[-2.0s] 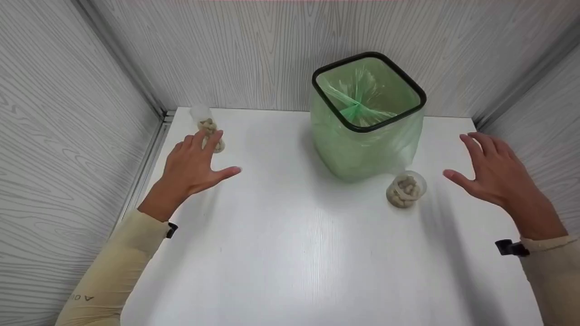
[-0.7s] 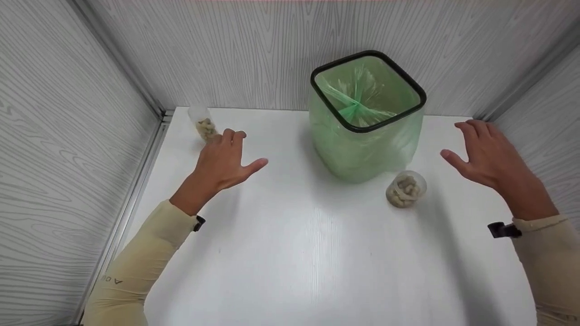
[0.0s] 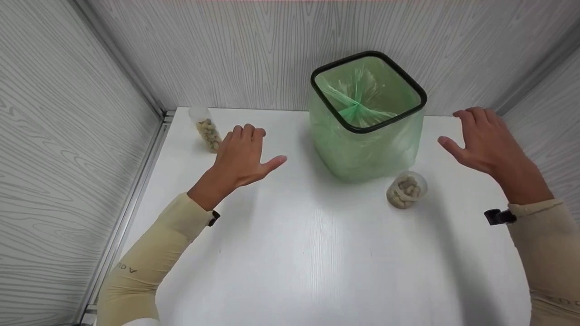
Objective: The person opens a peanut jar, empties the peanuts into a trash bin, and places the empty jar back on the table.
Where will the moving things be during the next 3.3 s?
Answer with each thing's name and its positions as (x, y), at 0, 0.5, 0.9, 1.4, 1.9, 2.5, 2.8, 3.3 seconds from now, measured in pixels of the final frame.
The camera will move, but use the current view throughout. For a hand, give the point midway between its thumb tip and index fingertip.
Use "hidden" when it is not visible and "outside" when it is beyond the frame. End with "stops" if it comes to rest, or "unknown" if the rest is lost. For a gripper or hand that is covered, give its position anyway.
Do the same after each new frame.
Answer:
left hand: (268, 143) (283, 138) (293, 131) (309, 122) (321, 115) (328, 112) stops
right hand: (446, 123) (439, 113) (435, 105) (425, 92) (419, 86) (416, 83) (415, 85) (416, 89)

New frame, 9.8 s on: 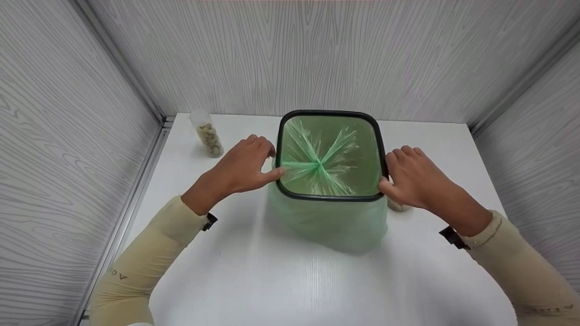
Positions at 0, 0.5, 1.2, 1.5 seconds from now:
left hand: (273, 159) (264, 146) (242, 125) (231, 120)

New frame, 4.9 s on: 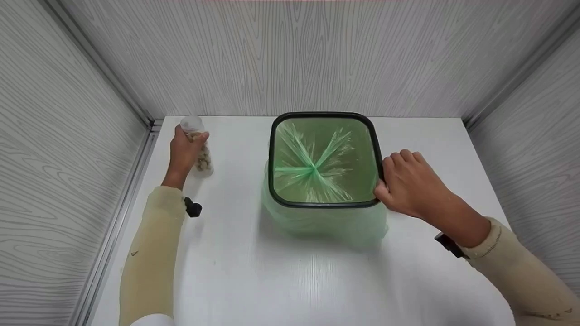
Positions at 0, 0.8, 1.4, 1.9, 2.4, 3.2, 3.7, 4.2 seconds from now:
tall clear peanut jar: (198, 148) (200, 152) (208, 153) (221, 153) (232, 151) (251, 152) (262, 153) (272, 157)
translucent jar lid: (191, 124) (198, 127) (210, 126) (228, 127) (241, 130) (264, 135) (278, 138) (292, 145)
left hand: (192, 123) (201, 128) (213, 128) (227, 130) (241, 132) (260, 136) (272, 140) (286, 145)
right hand: (388, 177) (388, 178) (386, 177) (386, 177) (386, 177) (385, 174) (378, 167) (356, 150)

